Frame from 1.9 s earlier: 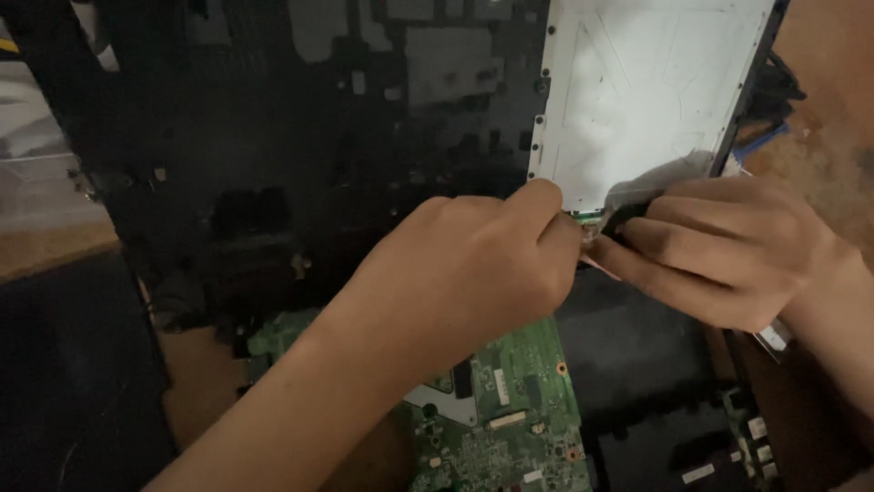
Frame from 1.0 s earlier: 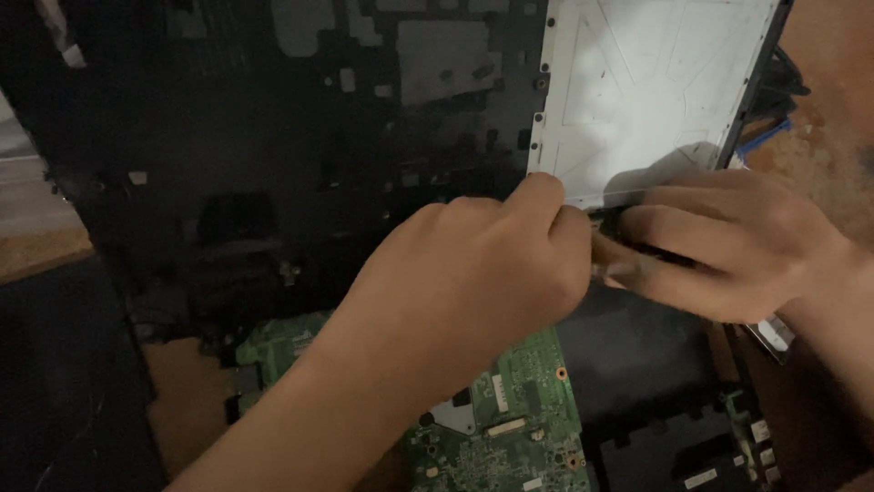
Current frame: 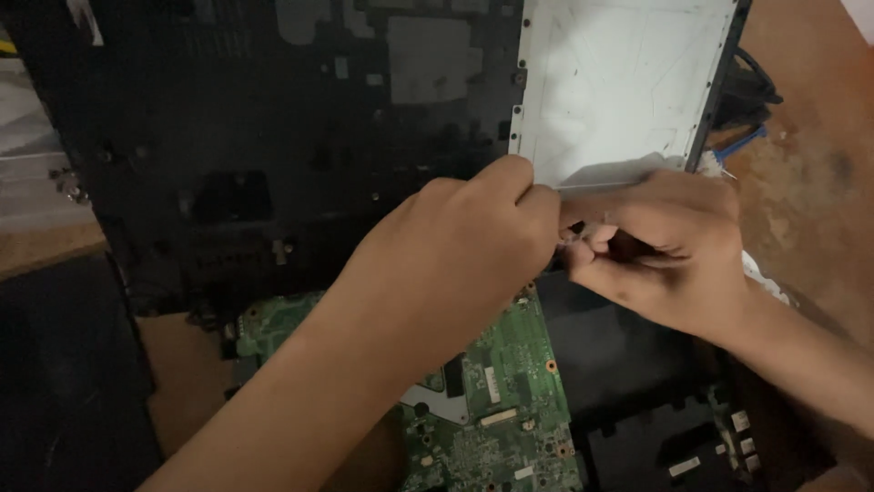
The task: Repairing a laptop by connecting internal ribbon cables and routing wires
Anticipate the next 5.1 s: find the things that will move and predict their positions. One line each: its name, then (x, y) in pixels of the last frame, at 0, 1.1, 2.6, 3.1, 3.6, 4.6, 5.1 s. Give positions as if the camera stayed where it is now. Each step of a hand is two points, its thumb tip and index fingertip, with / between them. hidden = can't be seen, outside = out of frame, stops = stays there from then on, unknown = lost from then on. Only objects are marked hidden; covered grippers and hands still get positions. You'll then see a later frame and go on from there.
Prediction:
short white ribbon cable with blue tips: (579, 236) (581, 228) (569, 247) (573, 228) (574, 213) (570, 205) (561, 208)
left hand: (502, 218)/(499, 254) (498, 215)/(499, 263) (512, 220)/(502, 255) (501, 231)/(503, 258) (502, 229)/(503, 257) (485, 241)/(498, 264) (498, 249)/(495, 276)
right hand: (562, 238)/(559, 213) (554, 244)/(566, 230) (586, 267)/(582, 248) (577, 258)/(570, 246) (549, 237)/(576, 228) (550, 224)/(559, 217) (561, 200)/(557, 205)

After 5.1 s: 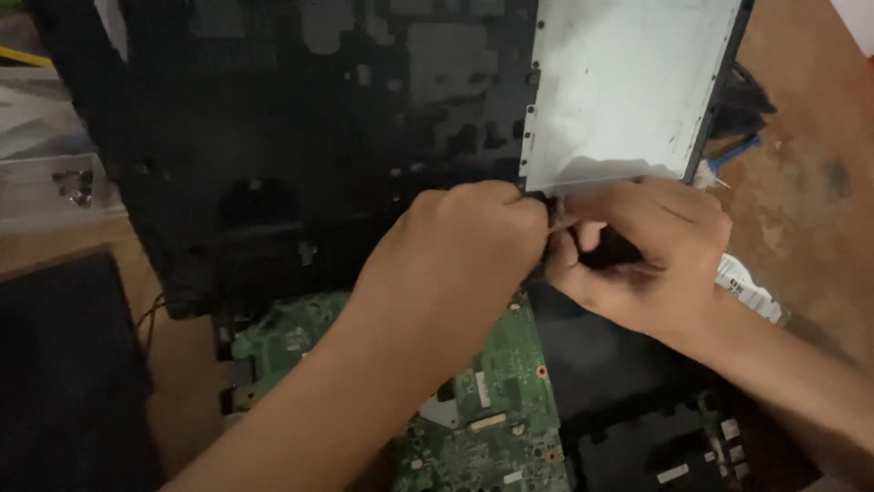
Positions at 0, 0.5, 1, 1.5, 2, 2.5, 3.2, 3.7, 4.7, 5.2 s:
short white ribbon cable with blue tips: (561, 223) (577, 226) (566, 225) (562, 232) (558, 247) (534, 234) (525, 228) (535, 229) (507, 223) (506, 227)
left hand: (497, 256)/(494, 285) (583, 257)/(581, 249) (585, 263)/(577, 267) (578, 253)/(574, 280) (573, 250)/(578, 246) (550, 249)/(546, 271) (552, 251)/(536, 292) (552, 247)/(543, 269) (539, 253)/(536, 270) (537, 254)/(534, 266)
right hand: (562, 216)/(558, 221) (600, 259)/(598, 232) (595, 258)/(590, 254) (586, 253)/(580, 246) (587, 266)/(596, 241) (618, 223)/(609, 218) (629, 218)/(613, 220) (683, 231)/(659, 226) (758, 185)/(731, 175) (857, 241)/(805, 235)

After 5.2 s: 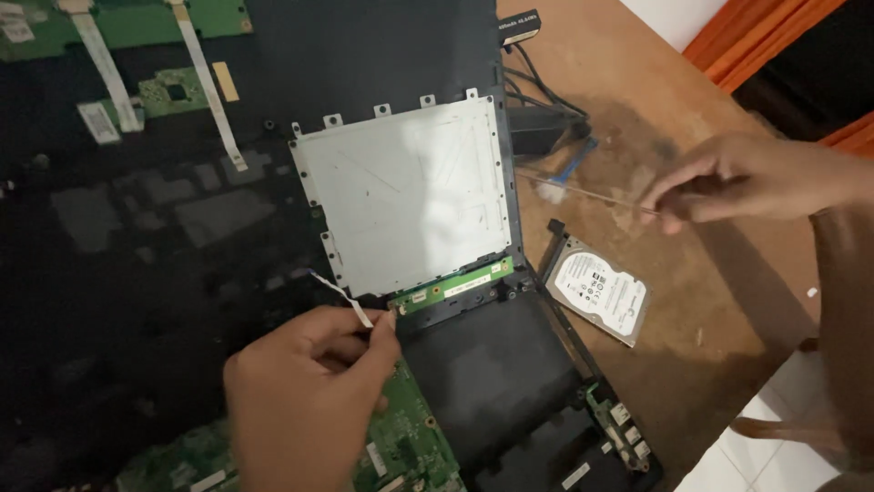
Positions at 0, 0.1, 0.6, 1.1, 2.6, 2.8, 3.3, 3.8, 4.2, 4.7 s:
short white ribbon cable with blue tips: (354, 303) (352, 301) (355, 302) (371, 298) (369, 295) (367, 295) stops
long thin screwdriver with clear and red handle: (653, 210) (672, 218) (636, 205) (499, 343) (464, 408) stops
left hand: (388, 319)/(391, 329) (387, 322)/(388, 319) (390, 311)/(378, 367) (392, 312)/(397, 324) stops
right hand: (678, 215)/(642, 219) (706, 222)/(668, 227) (574, 279)/(554, 266) (466, 351)/(454, 330) (406, 377)/(411, 353) (412, 378)/(416, 356) (421, 379)/(426, 357) (415, 376)/(418, 352) stops

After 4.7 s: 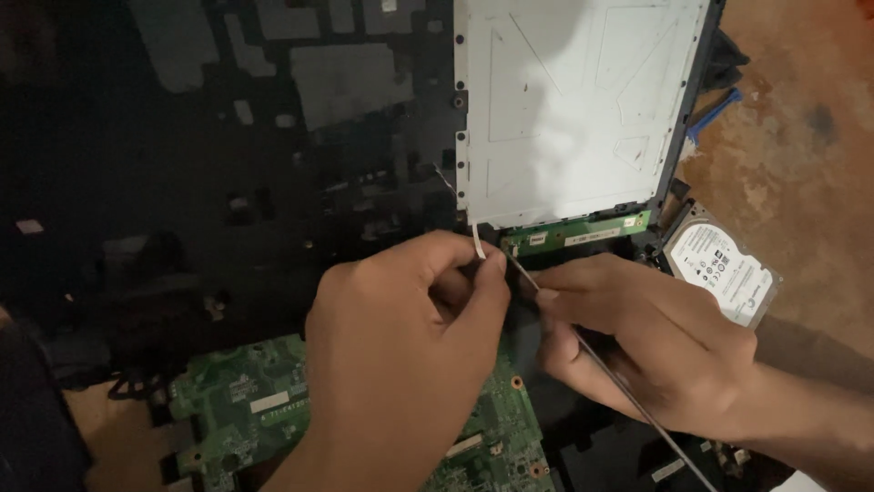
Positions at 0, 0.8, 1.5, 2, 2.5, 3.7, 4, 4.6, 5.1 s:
short white ribbon cable with blue tips: (474, 228) (490, 232) (493, 230) (496, 230) (501, 230) (508, 231) (508, 231) (482, 223) (462, 216)
long thin screwdriver with clear and red handle: (621, 388) (620, 389) (652, 364) (640, 379) (648, 377) (800, 219) (774, 175) (768, 184) (760, 196)
left hand: (500, 262)/(508, 273) (502, 266)/(500, 292) (505, 266)/(502, 272) (504, 266)/(503, 269) (507, 272)/(506, 266) (425, 304)/(406, 284) (361, 342)/(383, 335) (468, 299)/(519, 269) (472, 282)/(501, 252)
right hand: (547, 337)/(547, 301) (550, 334)/(548, 306) (581, 317)/(578, 296) (567, 330)/(570, 311) (570, 318)/(573, 304) (778, 77)/(778, 83) (792, 97)/(789, 52) (713, 237)/(736, 275) (543, 283)/(559, 243)

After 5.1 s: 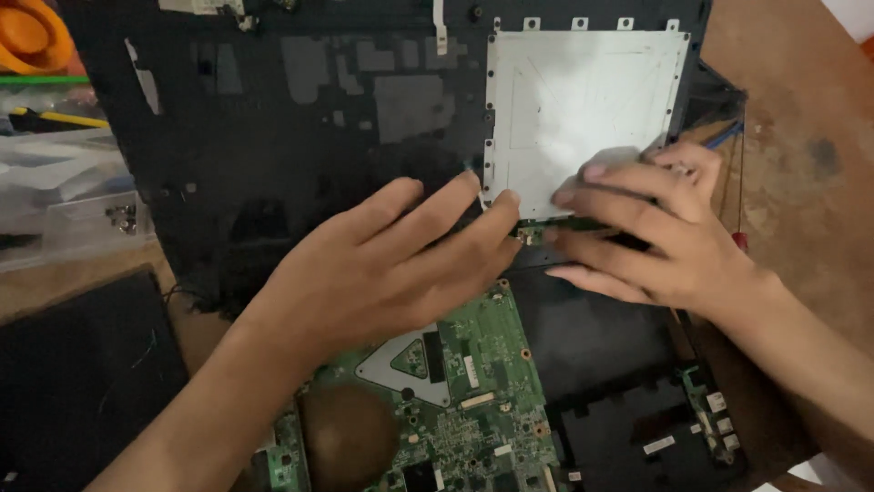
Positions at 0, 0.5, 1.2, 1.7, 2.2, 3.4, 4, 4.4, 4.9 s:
short white ribbon cable with blue tips: (482, 195) (476, 191) (478, 191) (588, 208) (689, 165) hidden hidden hidden hidden
black laptop top cover with silver plate: (382, 123) (382, 123) (382, 123) (382, 123) (382, 123) (399, 116) (407, 116) (400, 93) (396, 97)
left hand: (488, 256)/(510, 230) (492, 252)/(507, 228) (487, 252)/(512, 221) (441, 273)/(458, 244) (208, 278)/(109, 199) (161, 207)/(182, 189) (177, 220)/(188, 193) (196, 234)/(192, 197) (196, 228)/(194, 200)
right hand: (546, 267)/(560, 233) (550, 262)/(554, 230) (531, 255)/(532, 237) (605, 238)/(600, 235) (717, 167)/(710, 166) (525, 258)/(565, 265) (540, 237)/(568, 244) (557, 216)/(566, 218) (584, 225)/(591, 209)

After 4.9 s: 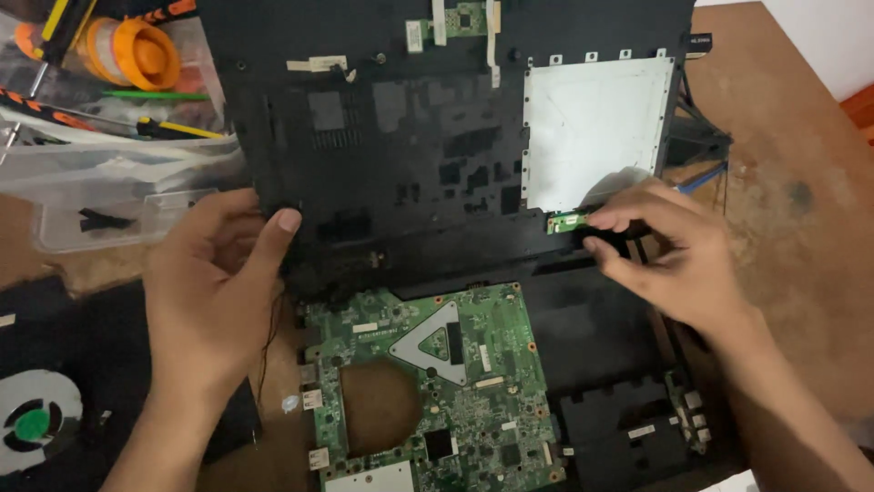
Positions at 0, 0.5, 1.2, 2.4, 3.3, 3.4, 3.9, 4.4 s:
short white ribbon cable with blue tips: hidden hidden hidden (593, 318) (541, 252) (536, 254) (525, 250) (520, 257)
left hand: (287, 218)/(282, 196) (283, 210)/(272, 188) (282, 205)/(255, 170) (558, 358)/(564, 358) (481, 313)/(501, 295) (482, 318)/(504, 292) (475, 326)/(499, 287) (479, 310)/(485, 303)
right hand: (589, 237)/(595, 223) (556, 230)/(575, 234) (678, 216)/(677, 199) (598, 340)/(612, 299) (536, 284)/(531, 275) (529, 281)/(523, 275) (521, 275)/(517, 277) (519, 273)/(508, 266)

